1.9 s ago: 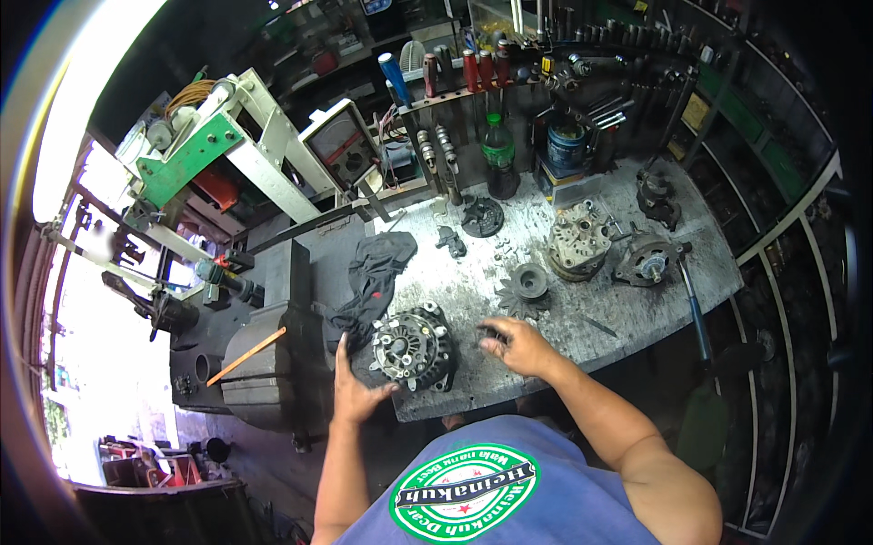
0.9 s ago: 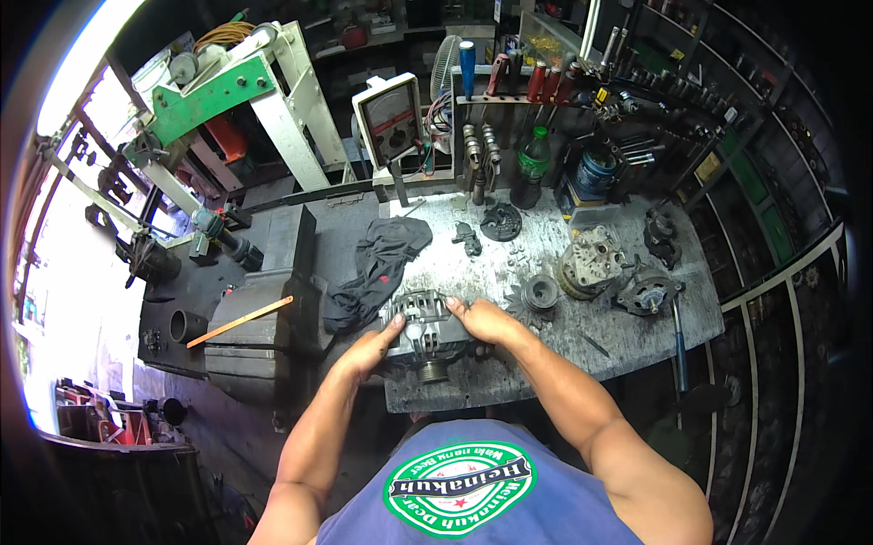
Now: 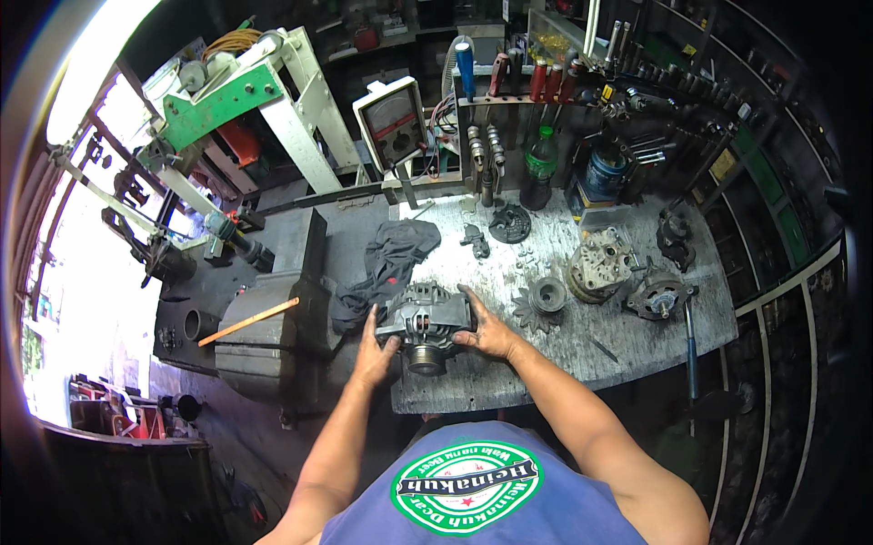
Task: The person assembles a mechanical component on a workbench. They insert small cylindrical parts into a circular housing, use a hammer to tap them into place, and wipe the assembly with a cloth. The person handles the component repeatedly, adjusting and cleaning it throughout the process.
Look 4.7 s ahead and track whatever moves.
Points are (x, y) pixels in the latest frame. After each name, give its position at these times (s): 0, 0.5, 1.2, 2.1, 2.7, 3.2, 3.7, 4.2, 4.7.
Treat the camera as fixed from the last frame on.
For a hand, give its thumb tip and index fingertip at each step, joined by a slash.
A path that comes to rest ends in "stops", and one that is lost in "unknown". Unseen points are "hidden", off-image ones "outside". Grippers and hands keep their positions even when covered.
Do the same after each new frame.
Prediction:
gray alternator with pulley: (424, 324) (430, 329) (445, 323) (445, 319) (438, 322) (451, 318) stops
slim metal punch: (602, 347) (602, 347) (602, 347) (600, 347) (598, 347) (562, 288) (411, 279) (406, 277) (400, 288)
left hand: (401, 335)/(374, 305) (396, 293)/(404, 320) (423, 291)/(411, 321) (378, 313)/(367, 294) (432, 341)/(407, 324) (447, 331)/(402, 310) (455, 328)/(412, 307) stops
right hand: (449, 343)/(463, 286) (457, 297)/(455, 320) (479, 295)/(465, 328) (469, 332)/(456, 287) (614, 351)/(610, 349) (544, 305)/(543, 296) (427, 283)/(418, 279) (421, 286)/(416, 281) (417, 284)/(413, 281)

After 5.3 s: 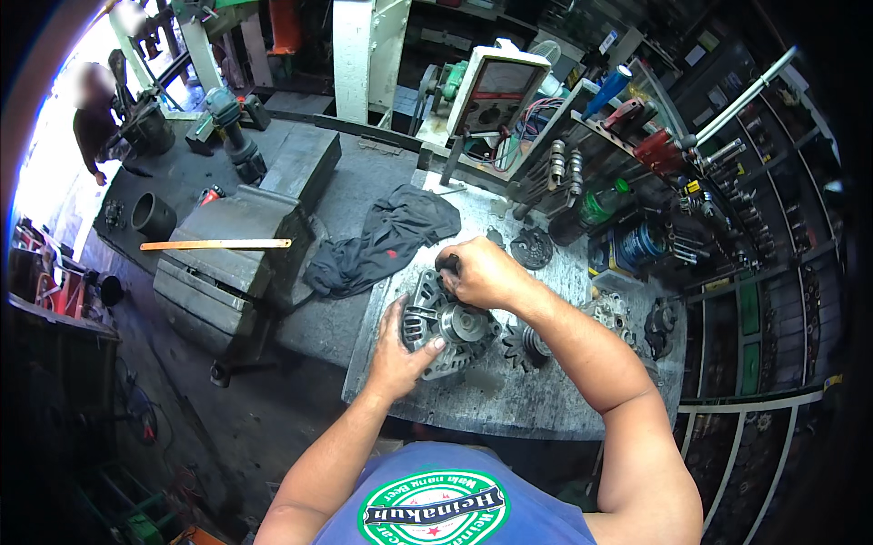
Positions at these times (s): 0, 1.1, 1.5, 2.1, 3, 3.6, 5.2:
slim metal punch: (447, 268) (437, 260) (442, 256) (458, 266) (455, 259) (443, 261) (440, 290)

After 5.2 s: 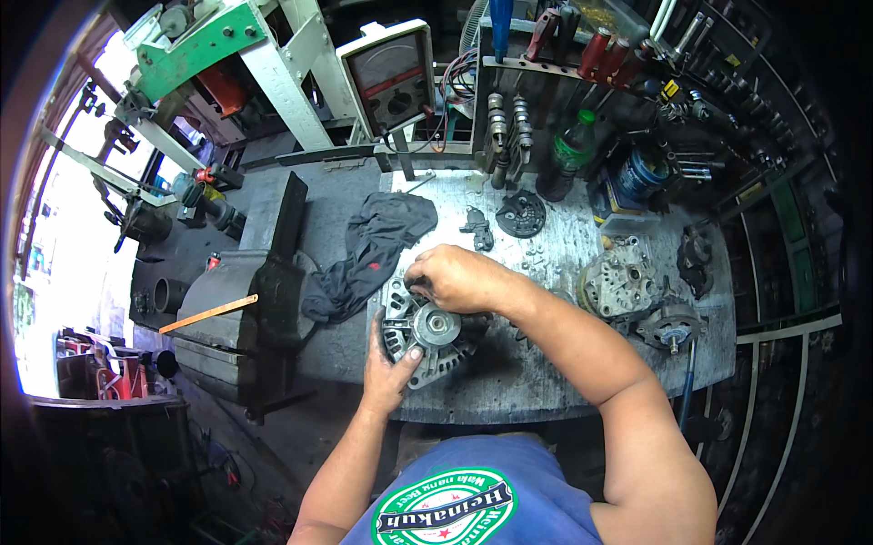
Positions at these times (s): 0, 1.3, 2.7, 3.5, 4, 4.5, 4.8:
slim metal punch: (417, 289) (411, 282) (384, 291) (383, 301) (396, 281) (403, 260) (397, 284)
right hand: (414, 289)/(407, 282) (409, 295)/(400, 287) (397, 298)/(396, 293) (401, 304)/(400, 296) (402, 293)/(398, 287) (406, 277)/(401, 269) (400, 292)/(398, 287)

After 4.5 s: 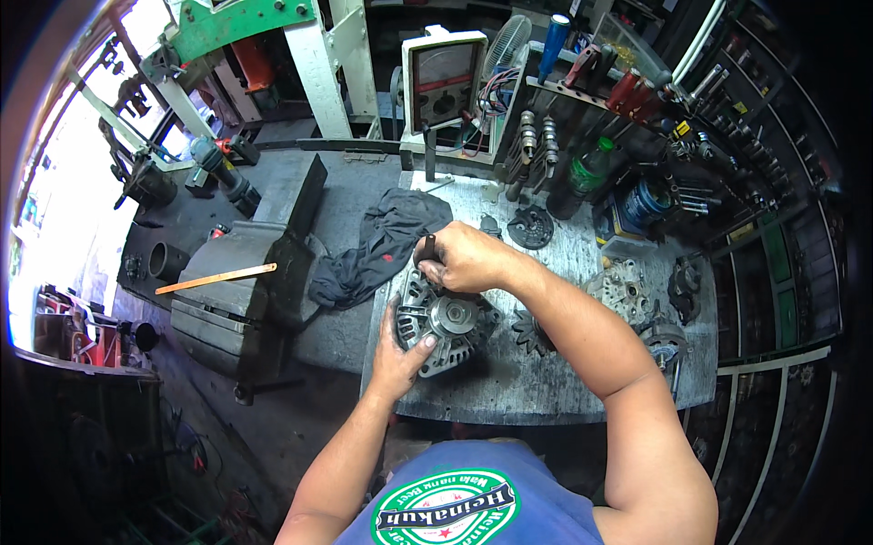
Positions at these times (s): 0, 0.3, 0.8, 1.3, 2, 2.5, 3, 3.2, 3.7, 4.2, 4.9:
gray alternator with pulley: (442, 324) (441, 329) (441, 327) (440, 330) (440, 356) (424, 343) (402, 344) (397, 343) (392, 338) (386, 336) (394, 347)
slim metal punch: (430, 253) (419, 276) (425, 254) (503, 294) hidden hidden (458, 286) (487, 271) stops
left hand: (433, 338)/(397, 298) (433, 340)/(398, 299) (433, 342)/(395, 299) (433, 347)/(391, 318) (437, 402)/(378, 351) (426, 388)/(375, 320) (405, 389)/(359, 328) (405, 389)/(352, 328) (395, 380)/(342, 316) (395, 382)/(341, 318) (401, 390)/(347, 340)
right hand: (425, 272)/(420, 265) (416, 287)/(414, 282) (427, 269)/(421, 265) (494, 287)/(487, 281) (492, 336)/(489, 326) (480, 317)/(469, 311) (448, 285)/(436, 282) (459, 312)/(488, 304) (413, 376)/(431, 349) (452, 359)/(442, 372) (434, 299)/(448, 278)

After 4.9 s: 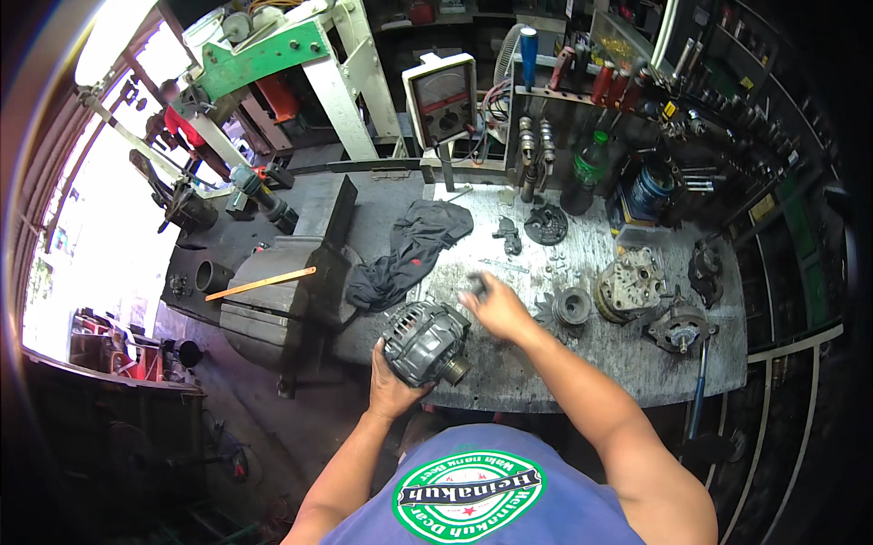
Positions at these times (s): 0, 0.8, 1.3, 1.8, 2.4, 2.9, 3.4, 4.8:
gray alternator with pulley: (426, 343) (427, 353) (427, 356) (426, 359) (430, 336) (433, 347) (438, 341) (418, 319)
dark gray cloth: (411, 251) (462, 260) (429, 313) (408, 308) (447, 280) (401, 283) (423, 191) (479, 250)
left hand: (433, 384)/(381, 338) (442, 386)/(386, 329) (446, 391)/(413, 336) (442, 386)/(393, 329) (435, 373)/(386, 314) (436, 380)/(389, 324) (436, 381)/(393, 319) (413, 325)/(368, 298)
right hand: (458, 296)/(471, 277) (415, 320)/(415, 292) (398, 365)/(382, 344) (417, 338)/(411, 317) (467, 279)/(464, 261) (397, 296)/(403, 276) (446, 164)/(453, 151) (475, 240)/(488, 238)

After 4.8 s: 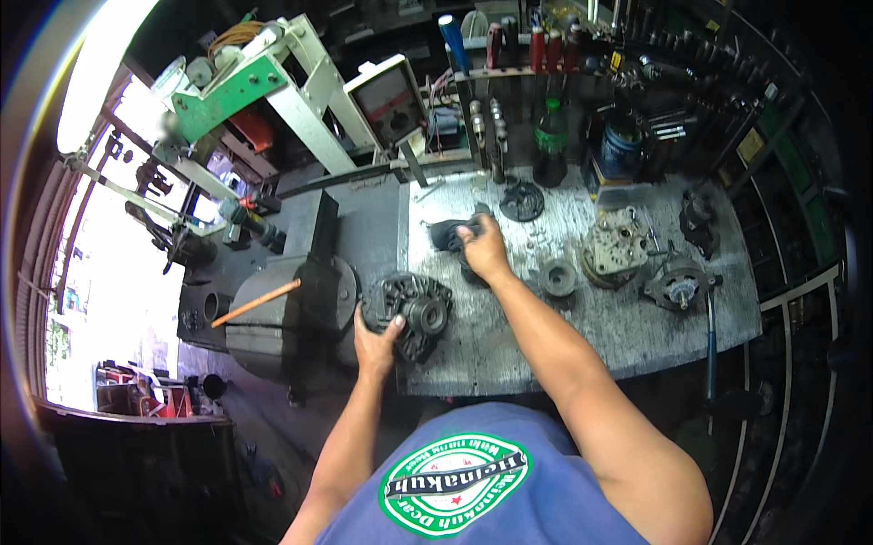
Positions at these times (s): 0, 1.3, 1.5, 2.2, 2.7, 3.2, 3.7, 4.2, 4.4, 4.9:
dark gray cloth: (458, 238) (438, 269) (432, 274) (414, 220) stops
left hand: (403, 320)/(360, 302) (396, 307)/(361, 300) (397, 310)/(359, 301) (365, 321)/(373, 322) (366, 318)/(417, 319) (412, 349)/(381, 298) (419, 359)/(379, 305) (435, 367)/(384, 319) (431, 374)/(387, 324) (422, 394)/(412, 360)
right hand: (452, 229)/(465, 225) (431, 255)/(436, 257) (412, 317)/(411, 293) (391, 263)/(408, 256) (411, 273)/(421, 295) (451, 254)/(427, 256) (445, 257)/(420, 262) (461, 270)/(446, 270) (473, 315)/(479, 294) (466, 383)/(483, 348)

